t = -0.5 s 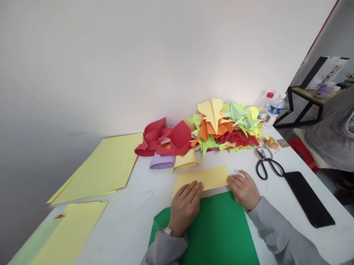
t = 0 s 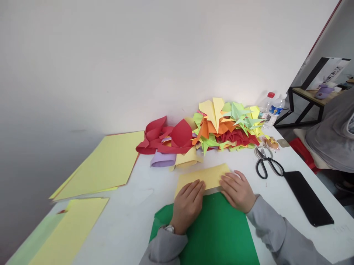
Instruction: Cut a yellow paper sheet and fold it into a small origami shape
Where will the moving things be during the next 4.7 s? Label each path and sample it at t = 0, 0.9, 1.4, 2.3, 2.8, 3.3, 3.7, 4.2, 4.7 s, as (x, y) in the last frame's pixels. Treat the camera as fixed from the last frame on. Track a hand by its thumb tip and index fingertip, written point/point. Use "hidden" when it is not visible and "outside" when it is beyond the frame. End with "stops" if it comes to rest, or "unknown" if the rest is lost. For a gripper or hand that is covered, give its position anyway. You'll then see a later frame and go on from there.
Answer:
folded yellow paper sheet: (203, 180) (213, 180) (216, 179) (220, 176) (216, 180) (208, 182) (199, 181) (193, 179) (205, 181)
left hand: (200, 192)/(209, 186) (213, 198)/(219, 194) (207, 193)/(212, 193) (195, 188)/(200, 186) (207, 194)/(211, 191) (208, 198)/(217, 194) (200, 193)/(208, 190) (195, 191)/(202, 187) (207, 195)/(214, 193)
right hand: (224, 189)/(219, 183) (222, 194)/(216, 194) (225, 191)/(218, 191) (232, 185)/(225, 185) (226, 192)/(219, 192) (222, 194)/(216, 194) (230, 185)/(224, 185) (238, 178)/(232, 178) (222, 191)/(217, 190)

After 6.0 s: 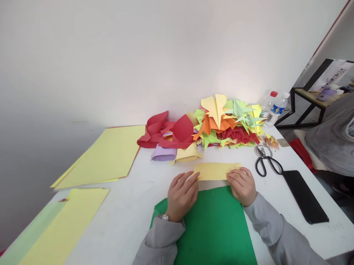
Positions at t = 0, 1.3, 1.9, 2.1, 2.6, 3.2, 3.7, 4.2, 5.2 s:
folded yellow paper sheet: (216, 172) (212, 175) (201, 174) (200, 173) (203, 175) (208, 176) (216, 172) (217, 170) (211, 174)
left hand: (196, 182)/(202, 183) (209, 191)/(217, 188) (202, 187)/(209, 183) (199, 185)/(206, 182) (203, 188)/(210, 185) (207, 189)/(215, 186) (194, 182)/(200, 179) (191, 181)/(197, 177) (207, 190)/(215, 187)
right hand: (231, 179)/(226, 179) (220, 187)/(215, 188) (229, 180)/(224, 178) (233, 177)/(227, 175) (226, 182)/(221, 179) (226, 186)/(218, 184) (234, 179)/(226, 177) (235, 177)/(227, 176) (221, 186)/(216, 185)

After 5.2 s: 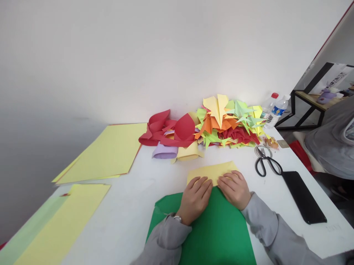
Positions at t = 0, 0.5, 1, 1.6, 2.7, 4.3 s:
folded yellow paper sheet: (212, 173) (210, 174) (204, 172) (206, 173) (218, 170) (216, 188)
left hand: (208, 189)/(216, 186) (207, 188)/(214, 186) (198, 183)/(205, 181) (201, 185)/(208, 184) (195, 182)/(202, 179) (184, 179)/(198, 175)
right hand: (221, 185)/(217, 183) (224, 184)/(219, 183) (236, 175)/(230, 173) (226, 181)/(220, 179) (233, 177)/(226, 175) (243, 166)/(241, 170)

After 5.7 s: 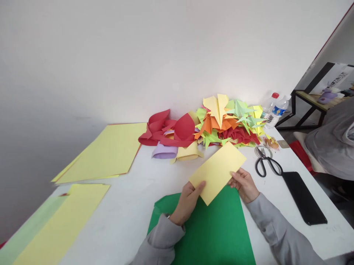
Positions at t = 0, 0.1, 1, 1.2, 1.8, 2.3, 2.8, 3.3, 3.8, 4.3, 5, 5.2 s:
folded yellow paper sheet: (217, 172) (222, 174) (218, 195) (221, 191) (221, 192) (221, 204) (223, 191) (222, 188) (219, 195) (225, 220) (226, 222) (226, 222)
left hand: (206, 181)/(208, 178) (212, 187)/(213, 183) (208, 190)/(214, 191) (210, 189)/(214, 193) (210, 189)/(215, 187) (207, 187)/(210, 188) (213, 197)/(218, 189) (214, 192)/(215, 199) (211, 186)/(214, 194) (220, 199)/(213, 211) stops
right hand: (231, 173)/(231, 175) (227, 177)/(228, 180) (225, 191)/(224, 194) (227, 186)/(222, 184) (226, 188)/(220, 184) (226, 190)/(222, 186) (227, 190)/(221, 190) (229, 185)/(225, 179) (225, 186)/(227, 189) (225, 199)/(222, 194) (220, 198)/(220, 198) (220, 197)/(221, 198)

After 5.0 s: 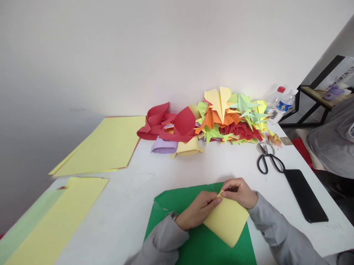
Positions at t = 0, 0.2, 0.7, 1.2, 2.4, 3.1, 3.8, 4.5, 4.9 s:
folded yellow paper sheet: (227, 219) (227, 220) (227, 219) (227, 219) (226, 221) (226, 221) (228, 216) (224, 212) (223, 215)
left hand: (223, 197)/(212, 208) (223, 197)/(212, 208) (224, 197)/(212, 208) (223, 198)/(214, 209) (223, 197)/(211, 207) (223, 197)/(212, 209) (223, 197)/(214, 208) (219, 195)/(218, 202) (219, 196)/(218, 203)

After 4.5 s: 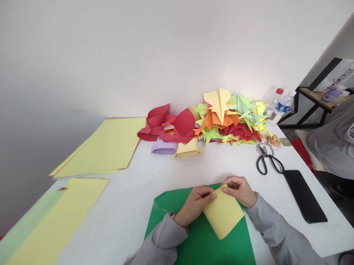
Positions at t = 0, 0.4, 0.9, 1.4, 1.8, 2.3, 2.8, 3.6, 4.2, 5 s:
folded yellow paper sheet: (223, 213) (222, 215) (220, 200) (221, 199) (223, 200) (222, 198) (226, 198) (222, 196) (222, 194) (225, 189)
left hand: (218, 195)/(217, 203) (219, 196)/(217, 204) (214, 186)/(207, 193) (208, 182)/(208, 189) (206, 180)/(207, 191) (213, 184)/(212, 192) (213, 184)/(207, 197) (213, 184)/(202, 198) (214, 185)/(206, 200) (220, 191)/(218, 197)
right hand: (223, 190)/(222, 190) (221, 189)/(222, 194) (227, 181)/(227, 187) (228, 179)/(228, 185) (229, 178)/(229, 184) (229, 178)/(229, 184) (231, 176)/(231, 182) (230, 176)/(230, 180) (231, 174)/(231, 177) (234, 171)/(234, 175)

